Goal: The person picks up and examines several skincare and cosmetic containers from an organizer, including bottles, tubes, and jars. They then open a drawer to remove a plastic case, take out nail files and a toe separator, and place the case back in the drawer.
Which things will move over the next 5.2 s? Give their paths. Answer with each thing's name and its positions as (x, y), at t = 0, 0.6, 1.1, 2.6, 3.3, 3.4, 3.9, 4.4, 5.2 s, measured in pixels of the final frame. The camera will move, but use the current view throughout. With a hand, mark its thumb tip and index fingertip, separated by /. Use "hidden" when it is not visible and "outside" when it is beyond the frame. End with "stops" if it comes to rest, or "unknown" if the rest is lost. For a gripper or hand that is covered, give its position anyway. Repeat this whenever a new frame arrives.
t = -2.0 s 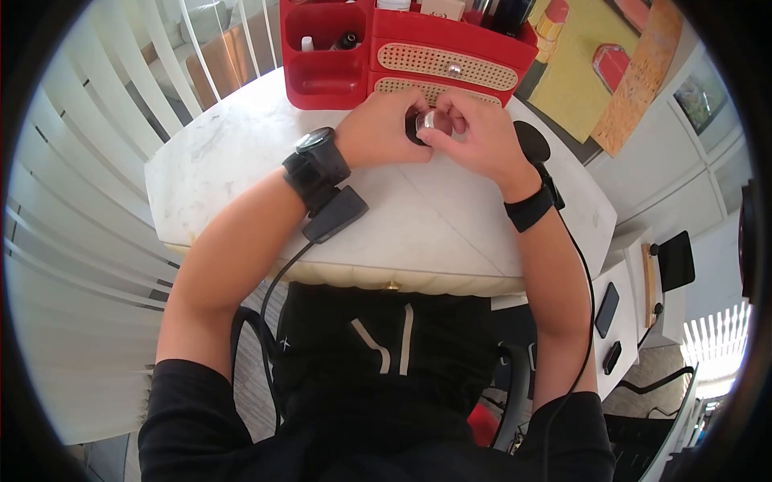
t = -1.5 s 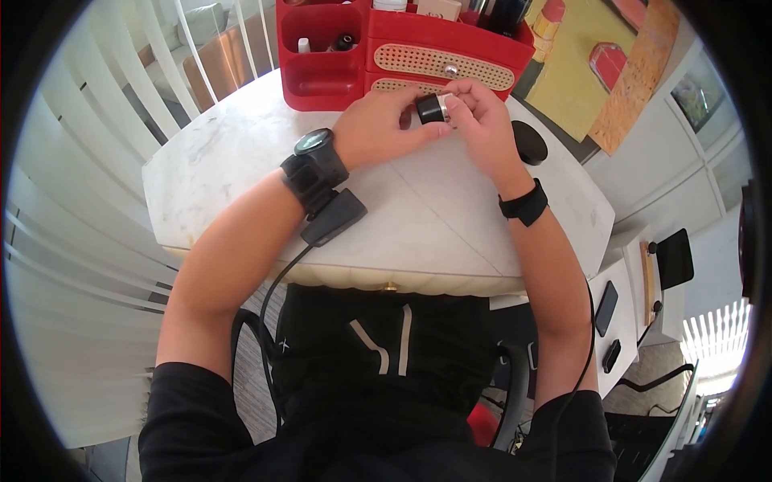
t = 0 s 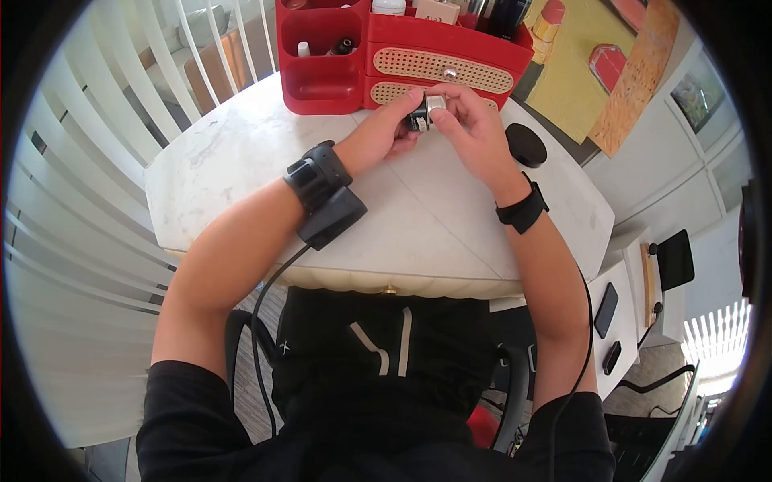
black jar with silver lid: (426, 113) (423, 108) (424, 107) (441, 110) (444, 111) (448, 112) (463, 146) stops
left hand: (413, 79)/(413, 130) (408, 79)/(409, 129) (407, 76)/(411, 131) (438, 135)/(427, 78) (439, 119)/(433, 100) (439, 117)/(431, 100) (417, 93)/(417, 103) (419, 104)/(413, 109) (393, 81)/(380, 62)
right hand: (431, 120)/(428, 93) (428, 116)/(427, 85) (433, 116)/(430, 87) (452, 86)/(449, 96) (452, 90)/(454, 96) (454, 94)/(460, 99) (461, 137)/(478, 130) (503, 88)/(512, 95) (511, 89)/(518, 83)

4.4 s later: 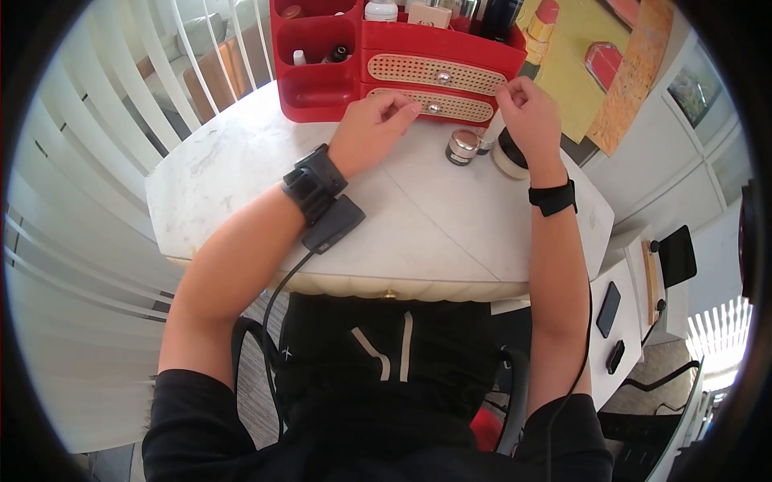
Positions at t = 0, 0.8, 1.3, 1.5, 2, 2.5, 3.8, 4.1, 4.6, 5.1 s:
wide cream jar with black lid: (510, 154) (510, 154) (510, 154) (510, 154) (510, 154) (530, 148) (468, 74) (466, 63) stops
wider red drawer with cane front: (438, 75) (440, 75) (444, 90) (448, 99) (446, 100) (454, 115) (452, 118) (452, 112) (453, 105) (445, 100)
left hand: (414, 110)/(408, 115) (387, 88)/(373, 69) (380, 83)/(359, 65) (389, 85)/(372, 67) (393, 86)/(361, 77) (398, 100)/(363, 91) (406, 100)/(361, 94) (412, 94)/(360, 88) (412, 86)/(365, 78) (409, 78)/(368, 68)
right hand: (498, 91)/(507, 98) (505, 92)/(513, 85) (520, 75)/(523, 95) (537, 74)/(532, 100) (531, 126)/(539, 117) (519, 159)/(538, 136) (473, 79)/(497, 90) (485, 83)/(492, 81) (493, 69)/(503, 85) (475, 153)/(490, 129)

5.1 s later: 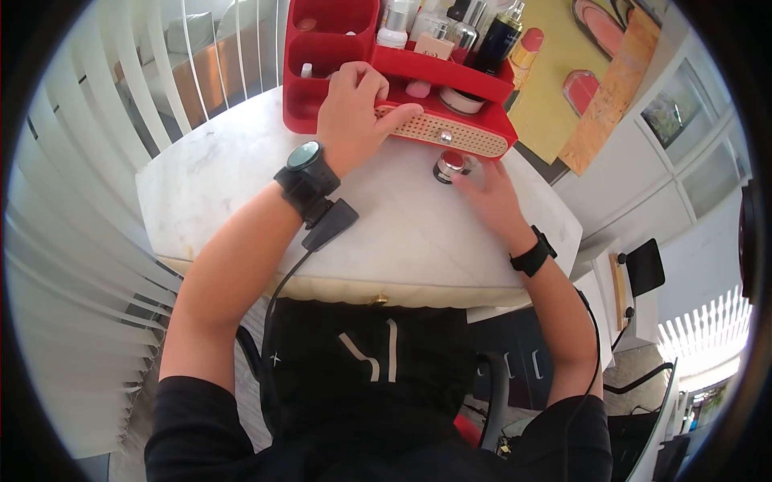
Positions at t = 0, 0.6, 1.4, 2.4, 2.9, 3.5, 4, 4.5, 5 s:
black jar with silver lid: (450, 166) (445, 185) (465, 152) (435, 94) (422, 93) (422, 93) (422, 93) (408, 87) (386, 79)
small blue jar with silver lid: hidden hidden hidden hidden (450, 110) (447, 107) (444, 100) (440, 96) (436, 92)
left hand: (411, 109)/(376, 96) (404, 107)/(379, 96) (405, 108)/(379, 96) (400, 104)/(380, 98) (399, 105)/(379, 100) (401, 105)/(380, 99) (400, 106)/(379, 99) (408, 116)/(382, 92) (409, 111)/(372, 78)
right hand: (459, 176)/(473, 155) (439, 193)/(452, 173) (455, 161)/(474, 138) (439, 109)/(433, 87) (463, 118)/(459, 106) (462, 124)/(454, 111) (455, 101)/(452, 105) (425, 103)/(425, 105) (483, 141)/(516, 125)

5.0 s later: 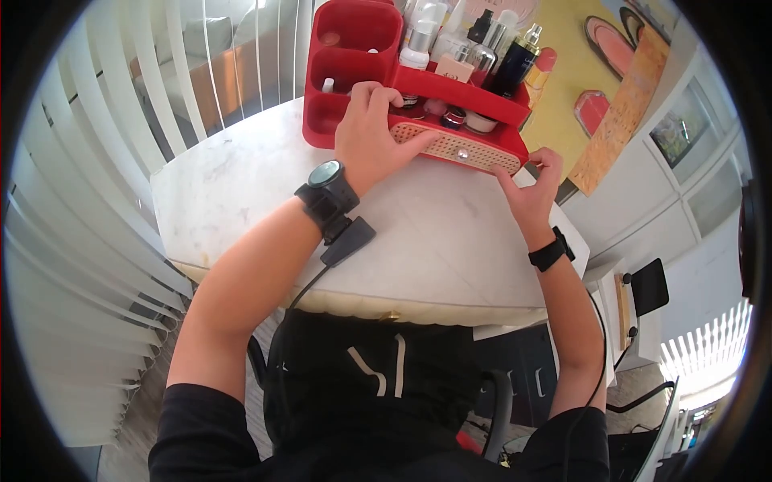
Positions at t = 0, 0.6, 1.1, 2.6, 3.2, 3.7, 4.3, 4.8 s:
wider red drawer with cane front: (457, 149) (450, 135) (448, 127) stops
narrower red drawer with cane front: hidden (441, 155) (441, 155) (444, 170) (446, 198) stops
clear plastic case: hidden hidden hidden (450, 150) (447, 158) (448, 161) (445, 164) (444, 170)
pink toe separator: hidden hidden hidden hidden (445, 152) (439, 150) (435, 157) (427, 168)
left hand: (427, 134)/(393, 101) (408, 130)/(371, 143) (398, 125)/(369, 154) (410, 159)/(401, 145) (415, 188)/(394, 173) (415, 188)/(404, 170) (417, 188)/(419, 161) (417, 193)/(422, 157)
right hand: (496, 165)/(528, 150) (488, 147)/(496, 130) (490, 144)/(497, 140) (486, 157)/(494, 171) (491, 166)/(492, 165) (487, 168)/(484, 168) (487, 165)/(482, 164) (474, 178)/(476, 164)

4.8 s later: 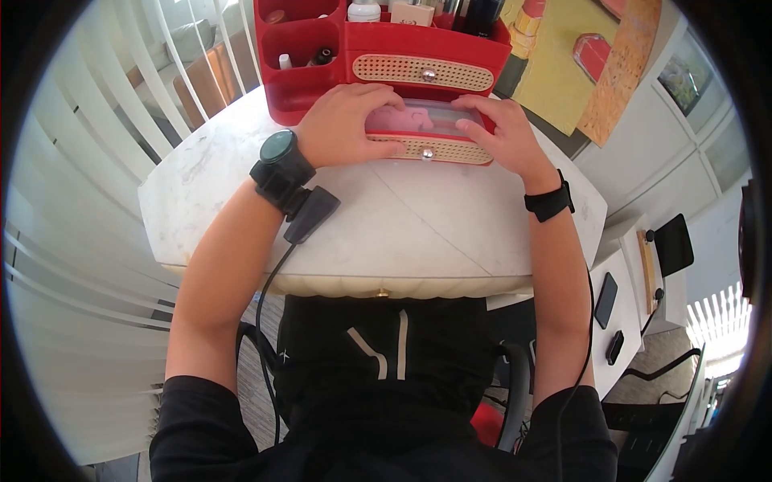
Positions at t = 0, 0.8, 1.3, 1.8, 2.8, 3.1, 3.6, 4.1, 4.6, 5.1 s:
narrower red drawer with cane front: (425, 151) (424, 151) (425, 151) (416, 107) stops
clear plastic case: (425, 119) (429, 116) (459, 95) (474, 137) (420, 177) (424, 155) (427, 144) (420, 142) (417, 147) (427, 161)
pink toe separator: (403, 118) (399, 125) (440, 102) (455, 156) (417, 185) (412, 161) (419, 148) (410, 145) (411, 145) (410, 172)
left hand: (394, 148)/(394, 107) (397, 148)/(400, 116) (396, 138)/(401, 96) (370, 103)/(367, 96) (402, 132)/(401, 125) (395, 176)/(414, 132) (406, 153)/(417, 118) (401, 156)/(411, 113) (400, 148)/(409, 108) (395, 116)/(404, 108)
right hand: (461, 123)/(462, 108) (464, 124)/(461, 94) (535, 79)/(543, 74) (526, 86)/(529, 74) (456, 202)/(428, 148) (447, 181)/(436, 138) (458, 152)/(451, 127) (449, 141)/(443, 116) (448, 138)/(443, 117) (458, 118)/(466, 101)

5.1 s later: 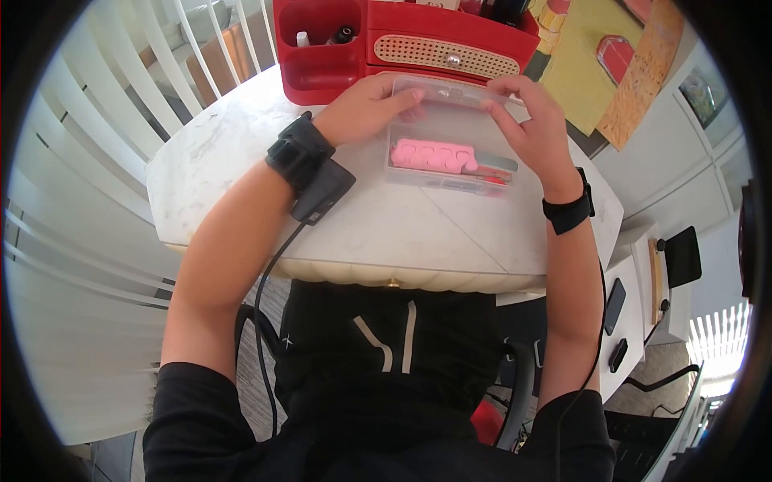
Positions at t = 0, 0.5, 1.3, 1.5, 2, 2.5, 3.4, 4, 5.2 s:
clear plastic case: (450, 147) (443, 126) (435, 108) (435, 103) (441, 109) (444, 110) (519, 98) (535, 136) (535, 130)
pink toe separator: (433, 157) (417, 164) (404, 146) (417, 162) (417, 162) (417, 162) hidden hidden hidden
pale green nail file: (464, 158) (442, 147) (429, 128) (426, 124) (431, 134) hidden hidden hidden hidden
orange nail file: (464, 170) (452, 143) (427, 126) (423, 136) (432, 147) (432, 147) (432, 147) (432, 147) (412, 150)
white nail file: hidden (443, 130) (425, 151) (426, 161) stops
grey printed nail file: hidden hidden hidden hidden hidden (431, 149) (424, 177) stops
thin cuticle tool with red tip: (464, 180) (455, 164) (435, 138) (434, 137) (432, 135) stops
left hand: (419, 98)/(428, 90) (387, 48)/(406, 64) (370, 40)/(393, 71) (371, 41)/(395, 73) (397, 85)/(398, 86) (390, 88)/(391, 79) (401, 78)/(409, 81) (419, 157)/(424, 129) (407, 105)/(407, 103)
right hand: (485, 104)/(495, 88) (513, 81)/(528, 71) (494, 110)/(487, 107) (490, 118)/(486, 109) (491, 144)/(481, 105) (493, 134)/(490, 90) (583, 86)/(569, 80) (572, 126)/(573, 136) (442, 153)/(425, 134)

